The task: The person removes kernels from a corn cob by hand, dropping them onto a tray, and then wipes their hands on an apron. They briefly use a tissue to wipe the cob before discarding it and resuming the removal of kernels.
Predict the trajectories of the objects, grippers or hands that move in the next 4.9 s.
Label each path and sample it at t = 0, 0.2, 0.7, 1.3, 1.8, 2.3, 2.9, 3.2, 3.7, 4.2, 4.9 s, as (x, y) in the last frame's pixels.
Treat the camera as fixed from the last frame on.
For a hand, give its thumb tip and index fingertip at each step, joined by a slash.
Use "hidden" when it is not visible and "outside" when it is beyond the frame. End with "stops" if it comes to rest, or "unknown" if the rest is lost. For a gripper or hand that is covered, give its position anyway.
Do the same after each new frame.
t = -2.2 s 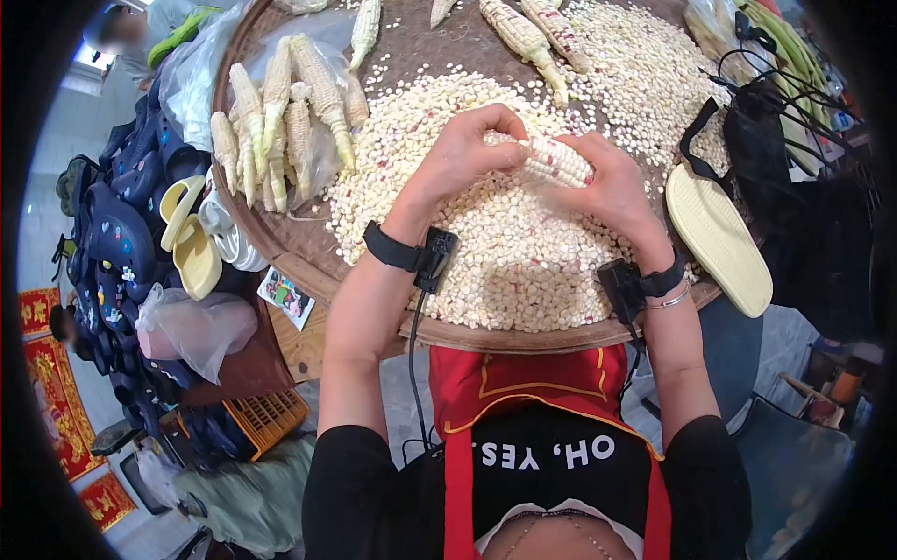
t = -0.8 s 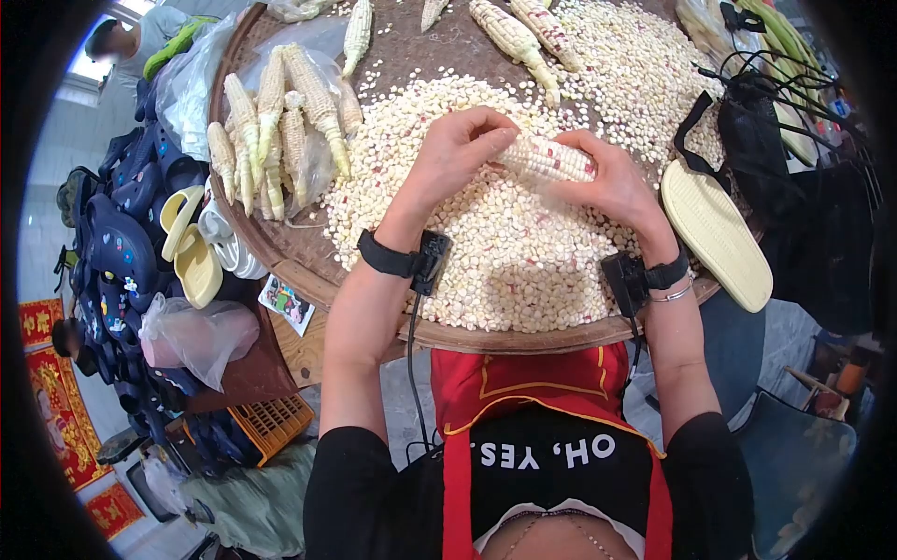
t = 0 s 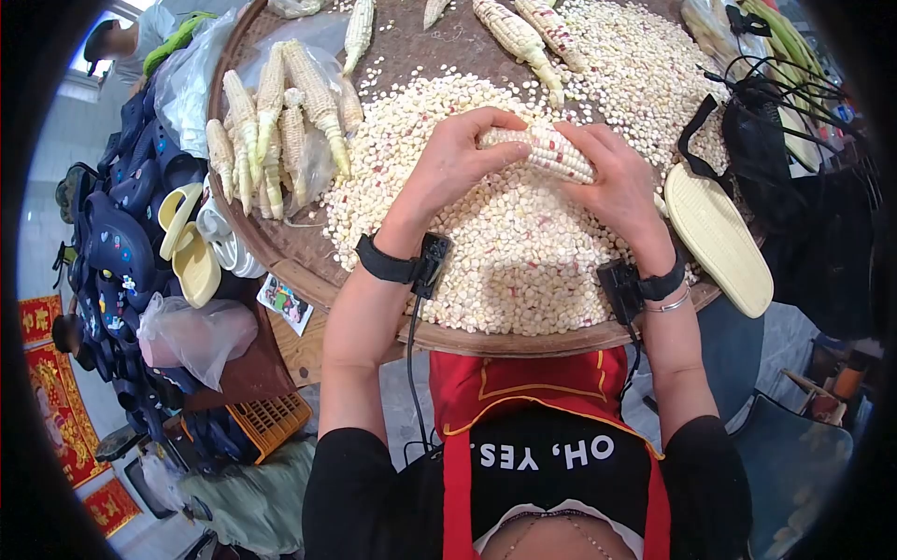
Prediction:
white corn cob with purple specks: (556, 154) (556, 156) (557, 155) (555, 160) (556, 159) (556, 162) (553, 165) (559, 167) (555, 168) (559, 165) (559, 173)
left hand: (525, 151)/(520, 130) (525, 149)/(523, 135) (507, 140)/(517, 131) (525, 156)/(521, 134) (512, 146)/(513, 133) (522, 159)/(519, 140) (516, 165)/(517, 148) (516, 164)/(520, 149) (522, 158)/(523, 145) (528, 163)/(526, 145) (517, 168)/(518, 157)
right hand: (564, 178)/(560, 129) (563, 179)/(557, 131) (563, 185)/(559, 132) (557, 190)/(555, 137) (561, 194)/(561, 142) (556, 193)/(558, 141) (554, 194)/(556, 143) (562, 196)/(559, 145) (552, 207)/(550, 144) (558, 195)/(561, 144) (561, 203)/(557, 148)

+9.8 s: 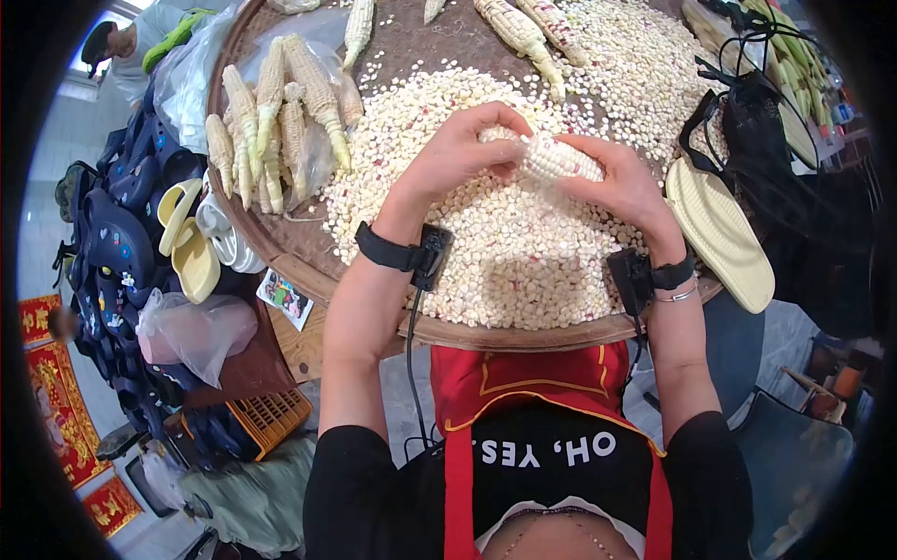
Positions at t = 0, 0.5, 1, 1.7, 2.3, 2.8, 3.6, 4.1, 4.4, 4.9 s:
left hand: (518, 153)/(524, 140) (527, 163)/(526, 145) (525, 168)/(522, 159) (526, 175)/(525, 166) (514, 172)/(525, 157) (526, 169)/(526, 153) (507, 135)/(514, 132) (517, 154)/(515, 139) (507, 150)/(514, 137) (519, 150)/(522, 131)
right hand: (562, 183)/(559, 142) (558, 184)/(556, 146) (558, 204)/(556, 148) (559, 210)/(555, 154) (562, 206)/(557, 154) (554, 198)/(550, 152) (547, 209)/(546, 146) (555, 190)/(555, 133) stops

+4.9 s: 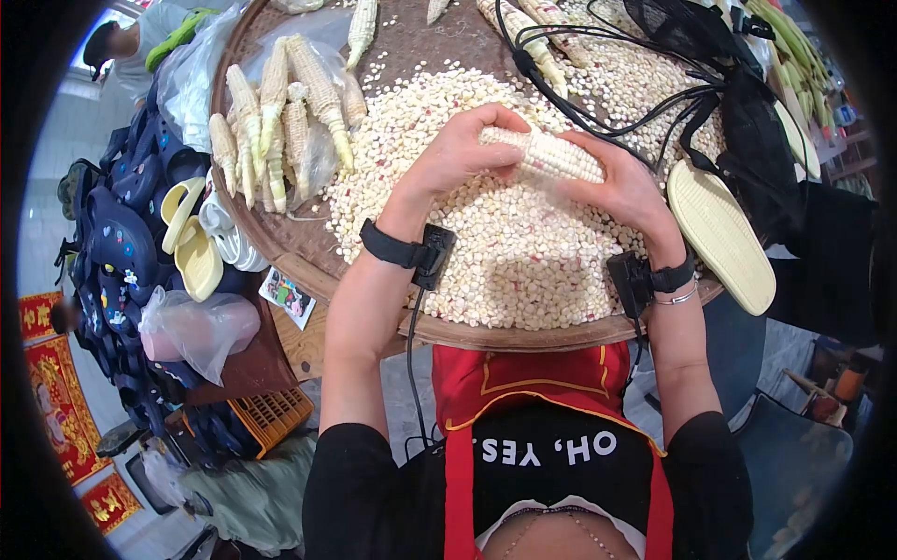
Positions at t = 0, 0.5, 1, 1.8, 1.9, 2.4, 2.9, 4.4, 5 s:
left hand: (521, 151)/(524, 132) (514, 158)/(528, 140) (520, 165)/(527, 144) (527, 167)/(535, 142) (527, 167)/(533, 142) (523, 166)/(528, 151) (515, 151)/(523, 137) (526, 167)/(531, 138) (523, 168)/(523, 145)
right hand: (561, 188)/(564, 139) (570, 190)/(564, 146) (557, 205)/(558, 151) (568, 195)/(563, 157) (564, 195)/(561, 158) (556, 214)/(552, 157) (562, 201)/(557, 154) (558, 198)/(562, 146) (553, 196)/(554, 152)

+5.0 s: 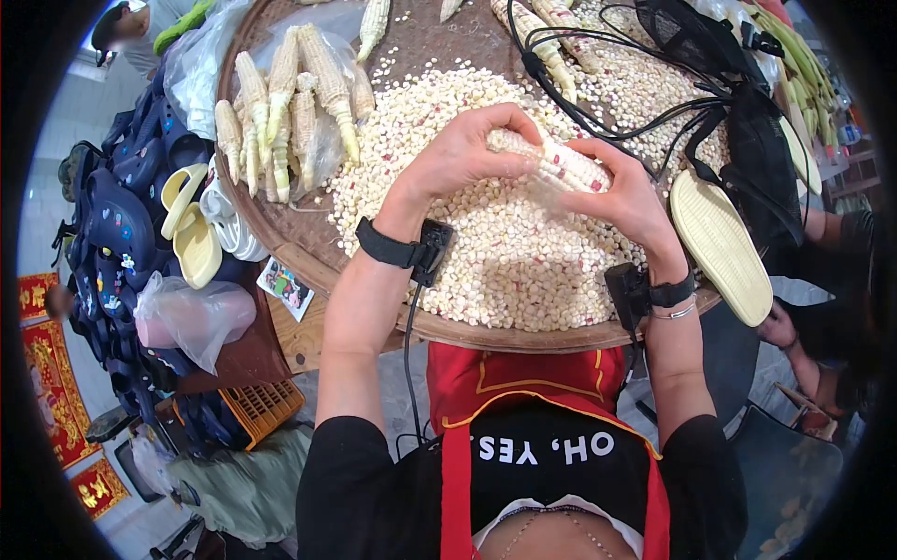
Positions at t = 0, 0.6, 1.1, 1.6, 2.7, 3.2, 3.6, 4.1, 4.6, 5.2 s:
white corn cob with purple specks: (566, 167) (567, 174) (568, 177) (561, 172) (562, 170) (566, 169) (556, 174) (565, 170) (562, 176) (555, 184)
left hand: (532, 169)/(533, 146) (529, 176)/(531, 154) (524, 179)/(532, 159) (531, 180)/(533, 149) (530, 176)/(536, 147) (524, 172)/(535, 149) (529, 157)/(530, 146) (530, 173)/(531, 146) (528, 171)/(530, 154) (511, 180)/(516, 158)

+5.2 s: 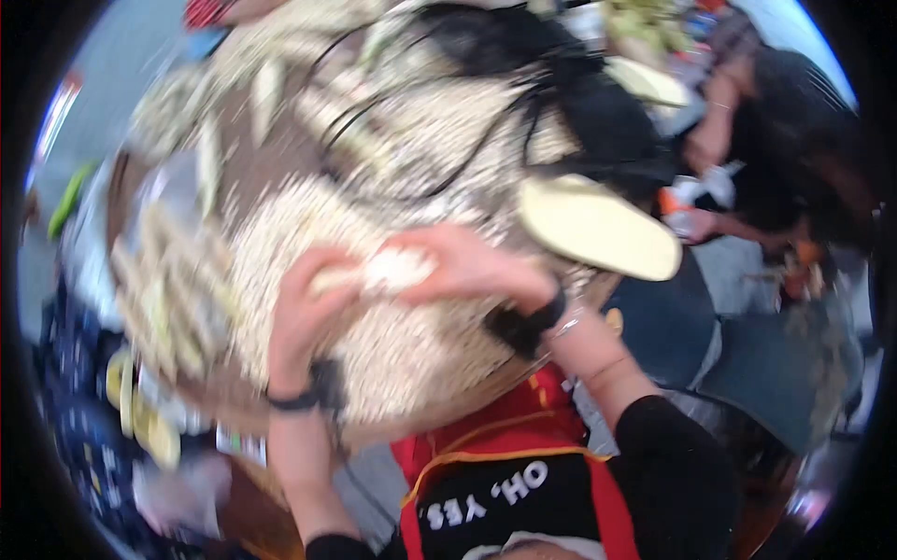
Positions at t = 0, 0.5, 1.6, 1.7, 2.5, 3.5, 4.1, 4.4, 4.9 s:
white corn cob with purple specks: (397, 269) (378, 266) (378, 259) (380, 259) (391, 262) (408, 407) stops
white tissue: hidden (681, 348) (681, 348) (681, 348) (681, 348) (613, 413) (577, 424) (488, 486) hidden
left hand: (352, 291)/(349, 266) (323, 262)/(319, 251) (341, 273)/(337, 255) (339, 274)/(336, 257) (336, 268)/(340, 264) (320, 395)/(316, 373) (461, 458)/(458, 452) (453, 446)/(448, 444) (461, 461)/(461, 461)
right hand: (406, 301)/(393, 259) (402, 298)/(386, 236) (404, 271)/(381, 222) (402, 272)/(381, 223) (409, 286)/(383, 238) (622, 351)/(590, 339) (580, 404)/(583, 381) (508, 470)/(480, 465) (480, 443)/(472, 437)

